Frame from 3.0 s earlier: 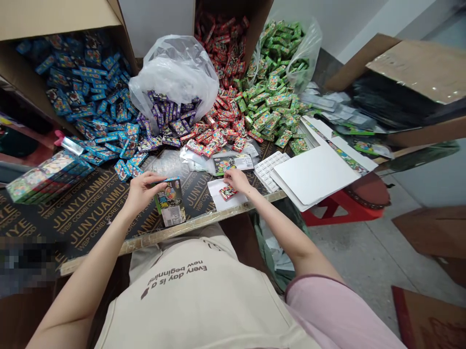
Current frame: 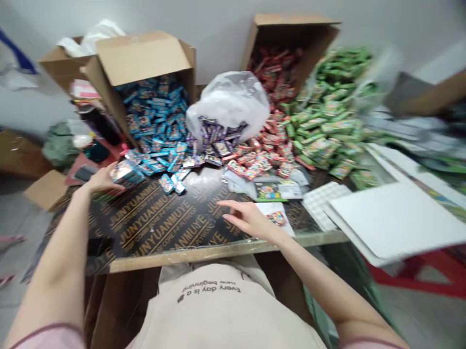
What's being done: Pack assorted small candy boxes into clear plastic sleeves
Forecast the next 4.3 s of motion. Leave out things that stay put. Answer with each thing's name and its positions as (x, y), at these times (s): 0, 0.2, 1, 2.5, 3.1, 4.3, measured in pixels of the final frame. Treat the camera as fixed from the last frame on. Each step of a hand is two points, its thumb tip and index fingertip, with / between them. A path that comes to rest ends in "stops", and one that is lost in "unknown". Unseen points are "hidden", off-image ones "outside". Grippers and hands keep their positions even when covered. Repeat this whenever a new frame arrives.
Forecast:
clear sleeve with printed card: (277, 191) (277, 191) (279, 192) (216, 237) (209, 220) (220, 224)
right hand: (226, 216)/(217, 205) (250, 193)/(248, 187) (293, 195)/(283, 193) (216, 214)/(211, 201) (216, 232)/(212, 220) (228, 207)/(226, 203)

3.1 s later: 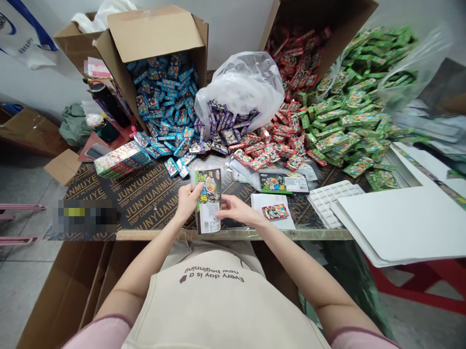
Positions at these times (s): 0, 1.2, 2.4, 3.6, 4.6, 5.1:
clear sleeve with printed card: (208, 201) (219, 204) (183, 200) (189, 208) (194, 198) (186, 192)
small blue candy box: (182, 168) (182, 168) (184, 169) (225, 195) hidden hidden
left hand: (203, 183)/(195, 197) (213, 192)/(214, 186) (167, 195)/(163, 196) (203, 222)/(208, 193) (204, 212)/(203, 181) (201, 174)/(205, 180)
right hand: (214, 212)/(211, 202) (227, 189)/(226, 185) (187, 173)/(188, 158) (222, 205)/(222, 183) (221, 170)/(225, 156) (208, 181)/(202, 173)

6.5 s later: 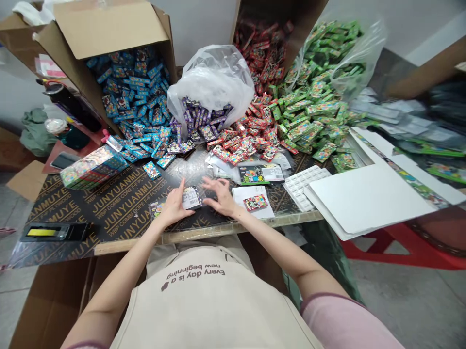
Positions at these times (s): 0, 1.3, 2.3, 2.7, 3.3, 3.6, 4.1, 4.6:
small green candy box: hidden hidden hidden (310, 127) (251, 170) (213, 178) (218, 173) (213, 187)
small green candy box: hidden hidden hidden hidden (241, 164) (205, 184) (192, 172) (191, 172)
left hand: (192, 211)/(182, 177) (187, 213)/(182, 182) (195, 208)/(186, 177) (191, 207)/(189, 186) (214, 188)/(209, 178) (211, 176)/(213, 173) (206, 172)/(211, 175) (206, 191)/(205, 190)
right hand: (203, 195)/(204, 175) (209, 202)/(214, 174) (213, 199)/(213, 176) (290, 134)/(315, 118) (246, 173)/(247, 163) (211, 198)/(210, 178) (218, 193)/(223, 154) (211, 206)/(211, 169)

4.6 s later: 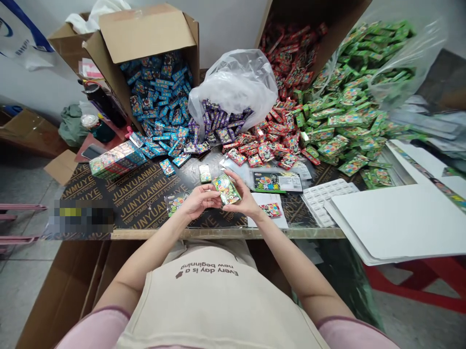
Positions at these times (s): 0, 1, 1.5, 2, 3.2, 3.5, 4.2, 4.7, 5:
clear sleeve with printed card: (183, 204) (191, 200) (196, 200) (211, 202) (214, 206) stops
small green candy box: (226, 189) (227, 188) (221, 200) hidden hidden hidden hidden hidden hidden
left hand: (220, 192)/(218, 192) (203, 211)/(200, 186) (202, 214)/(202, 186) (202, 183)/(205, 186) (213, 184)/(209, 183) (212, 186)/(210, 186) (213, 193)/(225, 193) (213, 195)/(217, 196) (213, 192)/(217, 195)
right hand: (223, 208)/(226, 171) (225, 199)/(235, 175) (220, 214)/(222, 183) (217, 174)/(220, 170) (220, 181)/(222, 183) (224, 184)/(224, 186) (274, 192)/(271, 194) (275, 197)/(273, 199) (253, 182)/(255, 184)

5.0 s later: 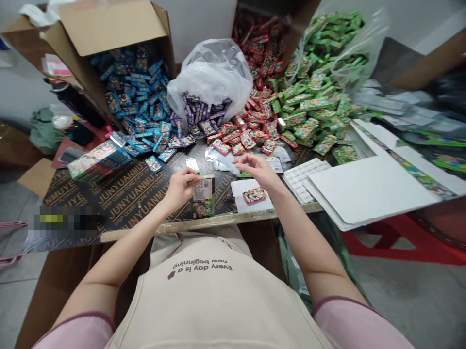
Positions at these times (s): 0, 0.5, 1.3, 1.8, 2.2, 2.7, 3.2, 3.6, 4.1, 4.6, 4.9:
clear sleeve with printed card: (203, 197) (196, 198) (187, 192) (175, 198) (202, 185) (193, 194) (191, 197) stops
left hand: (198, 180)/(202, 183) (196, 182)/(194, 185) (176, 178)/(176, 175) (193, 206)/(196, 196) (193, 177)/(195, 169) (198, 182)/(198, 177) (196, 186)/(198, 183) (196, 187)/(196, 184) (195, 187)/(196, 185) (189, 185)/(193, 186) (190, 187)/(187, 188)
right hand: (235, 166)/(238, 168) (194, 180)/(200, 179) (244, 169)/(243, 170) (260, 180)/(258, 181) (235, 167)/(239, 159) (202, 177)/(201, 171) (202, 183)/(203, 178) (201, 181)/(204, 176) (204, 182)/(204, 174) (189, 175)/(197, 178) (185, 180)/(194, 183)

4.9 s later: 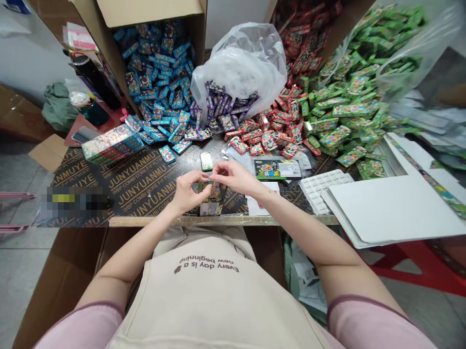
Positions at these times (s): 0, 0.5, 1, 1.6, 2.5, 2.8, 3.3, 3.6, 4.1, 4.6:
clear sleeve with printed card: (211, 197) (212, 194) (97, 142) (116, 140) (115, 145) stops
clear sleeve with printed card: (277, 170) (277, 170) (277, 170) (277, 170) (276, 169) (241, 164) (204, 195) (209, 199) (207, 193) (211, 181)
left hand: (211, 185)/(208, 186) (214, 192)/(210, 184) (107, 140)/(106, 124) (123, 145)/(115, 124) (199, 193)/(201, 181) (237, 206)/(215, 153) (209, 196)/(222, 184) (216, 204)/(224, 186) (209, 178)/(209, 185) (207, 175)/(203, 177)
right hand: (207, 177)/(216, 181) (216, 167)/(219, 165) (226, 176)/(226, 176) (224, 186)/(224, 187) (252, 174)/(257, 167) (254, 163)/(254, 166) (213, 180)/(221, 178) (217, 194)/(213, 187) (214, 182)/(214, 166) (214, 199)/(215, 194)

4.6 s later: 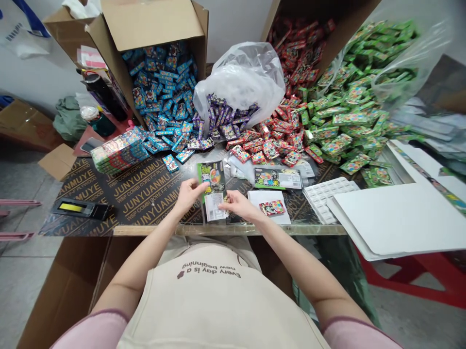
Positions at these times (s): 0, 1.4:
clear sleeve with printed card: (213, 191) (219, 199)
left hand: (209, 185)/(205, 187) (212, 178)/(216, 181)
right hand: (217, 209)/(218, 204) (243, 174)/(221, 179)

